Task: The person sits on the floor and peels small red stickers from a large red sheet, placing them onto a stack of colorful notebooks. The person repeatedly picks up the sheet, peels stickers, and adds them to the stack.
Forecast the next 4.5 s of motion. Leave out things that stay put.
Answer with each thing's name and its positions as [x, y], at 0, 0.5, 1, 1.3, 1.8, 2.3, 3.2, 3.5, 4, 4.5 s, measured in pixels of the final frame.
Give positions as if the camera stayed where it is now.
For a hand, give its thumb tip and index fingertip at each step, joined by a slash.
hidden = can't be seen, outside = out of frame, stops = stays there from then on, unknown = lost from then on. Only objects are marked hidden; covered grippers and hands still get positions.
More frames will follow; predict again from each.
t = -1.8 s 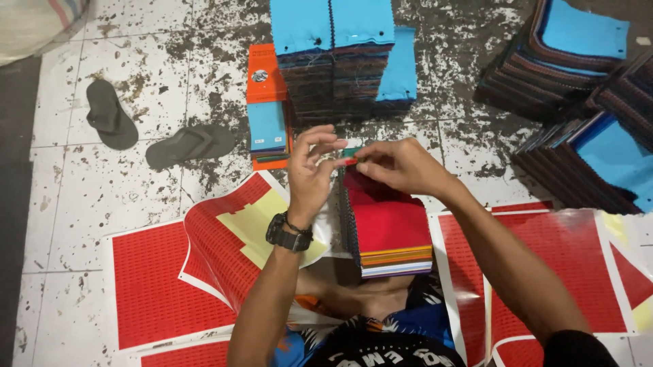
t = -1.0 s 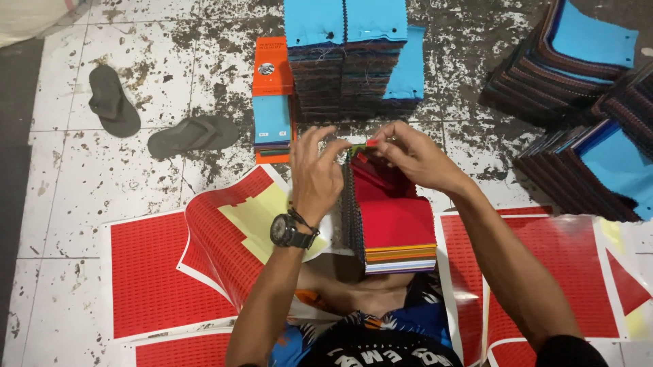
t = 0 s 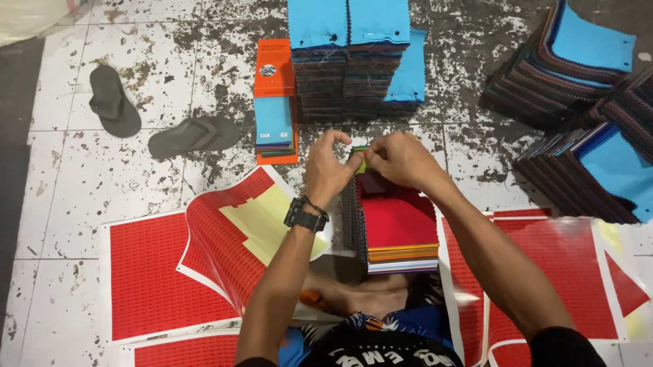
small red sticker: hidden hidden [350, 170] [358, 171] [369, 154] [364, 155] hidden hidden hidden hidden
small red sticker: hidden hidden hidden hidden hidden hidden [339, 182] [357, 179] [366, 154] [365, 153]
left hand: [361, 157]/[348, 144] [358, 152]/[347, 135] [347, 124]/[372, 120] [365, 128]/[383, 118] [335, 137]/[338, 132] [343, 160]/[359, 155] [344, 129]/[361, 114] [356, 127]/[377, 117] [338, 158]/[349, 154] [348, 165]/[358, 157]
right hand: [369, 160]/[369, 163] [377, 151]/[379, 152] [368, 186]/[362, 180] [363, 176]/[359, 172] [377, 158]/[375, 158] [375, 158]/[371, 161] [369, 190]/[364, 178] [364, 182]/[359, 180] [377, 159]/[375, 160] [377, 161]/[376, 155]

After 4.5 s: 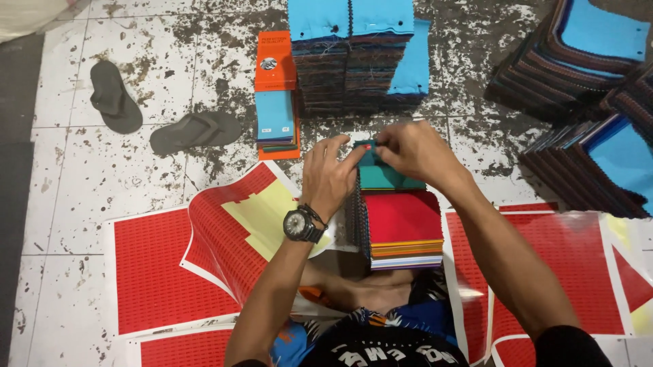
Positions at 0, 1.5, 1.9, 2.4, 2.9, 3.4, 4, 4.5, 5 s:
right hand: [380, 155]/[379, 149] [376, 149]/[376, 152] [375, 160]/[375, 155] [378, 146]/[382, 144] [384, 164]/[385, 163] [402, 195]/[386, 175] [390, 158]/[384, 148] [410, 223]/[399, 217] [424, 240]/[417, 225]

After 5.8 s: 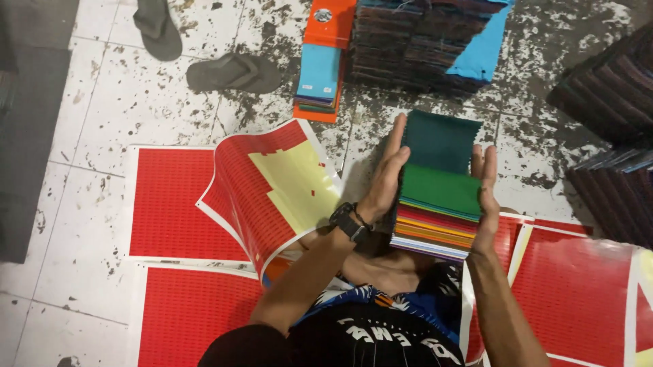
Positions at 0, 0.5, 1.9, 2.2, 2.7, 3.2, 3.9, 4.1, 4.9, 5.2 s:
multicolored fabric swatch book: [439, 188] [457, 182] stops
partly peeled red sticker sheet: [270, 192] [270, 192] [277, 212] [277, 215] [279, 216] [277, 213] [282, 216] [284, 216] [281, 223] [284, 231]
left hand: [406, 149]/[403, 115] [288, 173]/[298, 155] [291, 245]/[276, 225] [291, 241]/[276, 221] [298, 242]/[283, 219] [298, 238]/[283, 216] [281, 228]/[275, 222] [294, 230]/[286, 212] [309, 240]/[286, 208] [314, 247]/[292, 216]
right hand: [491, 191]/[496, 150] [578, 219]/[574, 199] [287, 228]/[293, 217] [289, 224]/[294, 217] [293, 225]/[295, 217] [290, 218]/[294, 216] [296, 222]/[301, 212] [295, 221]/[300, 209] [304, 224]/[302, 211] [304, 226]/[306, 217]

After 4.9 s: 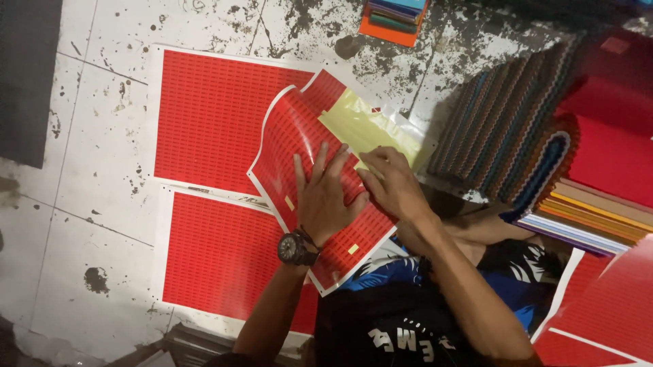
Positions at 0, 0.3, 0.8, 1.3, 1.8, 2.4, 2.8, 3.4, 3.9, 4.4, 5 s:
partly peeled red sticker sheet: [332, 168] [336, 179] [344, 182] [342, 179] [342, 180] [345, 179] [342, 178] [349, 179] [341, 184] stops
left hand: [366, 193]/[347, 152] [371, 203]/[355, 164] [373, 204]/[357, 167] [366, 184]/[329, 156] [359, 191]/[337, 157] [351, 175]/[303, 151] [351, 181]/[327, 151] [354, 171]/[306, 148] [348, 179]/[310, 149] [344, 178]/[308, 149] [331, 173]/[284, 153]
right hand: [362, 174]/[359, 157] [363, 176]/[363, 166] [359, 178]/[362, 169] [366, 189]/[361, 171] [354, 175]/[359, 164] [369, 169]/[362, 152] [349, 169]/[352, 157] [363, 173]/[352, 165] [346, 171]/[351, 156] [343, 170]/[346, 160] [356, 157]/[355, 157]

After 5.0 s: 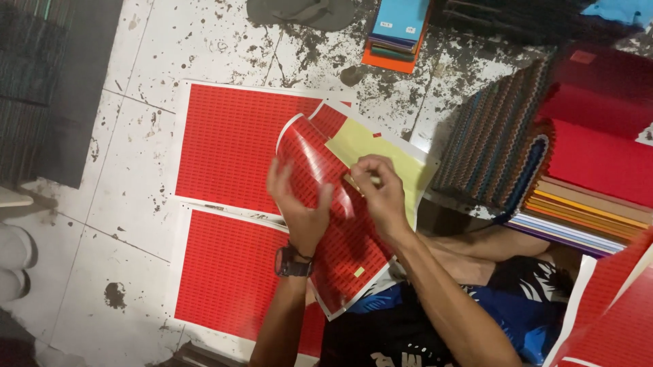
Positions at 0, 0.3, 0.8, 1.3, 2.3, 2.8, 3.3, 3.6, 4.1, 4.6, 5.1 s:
multicolored fabric swatch book: [590, 153] [590, 153] [590, 153] [590, 153] [551, 167] [562, 163] [548, 164] [555, 165] [550, 165] [563, 164] [560, 165]
partly peeled red sticker sheet: [347, 196] [349, 195] [342, 195] [358, 179] stops
small red sticker: hidden hidden hidden [485, 168] [559, 116] [531, 99] [541, 76] [532, 78] [523, 81] stops
small red sticker: hidden hidden hidden [485, 95] [565, 54] [531, 43] [545, 22] [534, 26] [522, 33] [524, 32] [520, 36]
left hand: [333, 184]/[289, 166] [286, 175]/[269, 158] [326, 182]/[289, 157] [473, 149]/[475, 167] [559, 83]/[542, 118] [523, 67]/[516, 101] [537, 41]/[527, 79] [528, 41]/[520, 79] [515, 46]/[508, 84] [516, 48]/[510, 85] [508, 49]/[506, 88]
right hand: [356, 169]/[357, 170] [317, 197]/[320, 187] [342, 183]/[348, 166] [503, 183]/[499, 164] [578, 78]/[587, 59] [590, 112]/[595, 107] [573, 77]/[591, 72] [577, 97]/[583, 99] [572, 75]/[586, 66] [590, 72]/[591, 95] [582, 75]/[582, 92]

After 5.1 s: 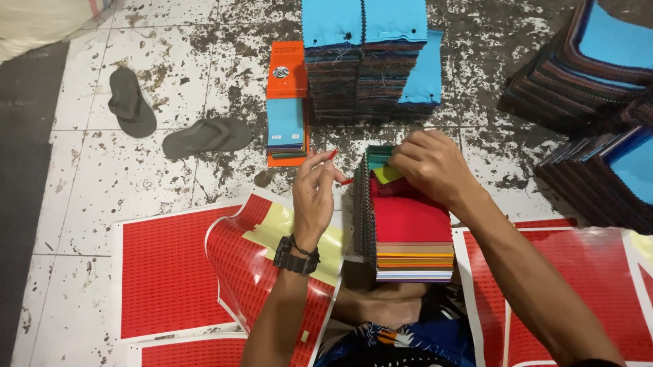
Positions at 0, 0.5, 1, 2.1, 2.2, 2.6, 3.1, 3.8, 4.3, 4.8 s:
small red sticker: [348, 181] [346, 182] [343, 177] [378, 155] [378, 153] [378, 154] hidden hidden hidden hidden
small red sticker: [334, 154] [332, 154] [329, 149] hidden hidden [344, 121] [351, 146] [357, 150] [372, 160] [376, 155]
left hand: [328, 165]/[343, 183] [326, 164]/[342, 183] [324, 159]/[339, 178] [344, 159]/[353, 154] [345, 163]/[358, 156] [358, 163]/[369, 159] [337, 163]/[345, 130] [344, 165]/[352, 134] [358, 170]/[369, 140] [345, 169]/[364, 158]
right hand: [392, 158]/[399, 167] [400, 161]/[388, 150] [394, 157]/[403, 164] [387, 160]/[381, 161] [387, 161]/[383, 162] [392, 172]/[388, 165] [395, 164]/[400, 168] [393, 179]/[377, 167] [380, 167]/[378, 165] [385, 160]/[384, 161]

